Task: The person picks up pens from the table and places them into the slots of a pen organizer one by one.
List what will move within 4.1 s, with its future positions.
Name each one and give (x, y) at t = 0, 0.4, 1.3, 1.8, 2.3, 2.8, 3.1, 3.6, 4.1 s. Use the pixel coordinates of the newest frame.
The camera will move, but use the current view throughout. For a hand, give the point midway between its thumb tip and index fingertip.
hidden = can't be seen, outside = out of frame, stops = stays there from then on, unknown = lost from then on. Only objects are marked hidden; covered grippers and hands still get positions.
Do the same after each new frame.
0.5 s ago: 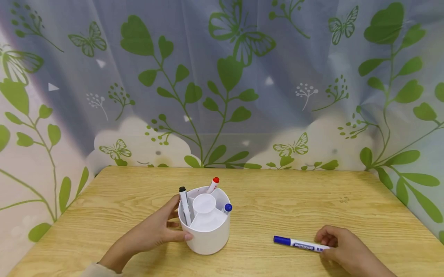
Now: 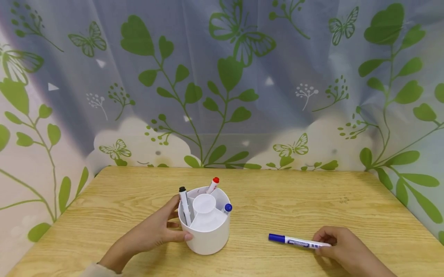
white marker with blue cap: (300, 242) (297, 234) (283, 219) (275, 210) (261, 201) (248, 195) (240, 196) (231, 203) (221, 217)
right hand: (310, 240) (302, 227) (285, 200) (278, 192) (267, 183) (256, 179) (246, 182) (231, 192) (218, 208)

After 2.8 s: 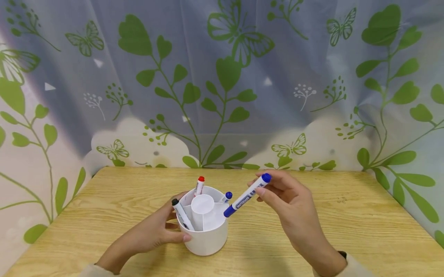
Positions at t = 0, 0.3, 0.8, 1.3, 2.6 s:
white marker with blue cap: (247, 195) (238, 196) (229, 203) (219, 218) (212, 223)
right hand: (254, 179) (244, 182) (229, 192) (216, 209) (211, 219)

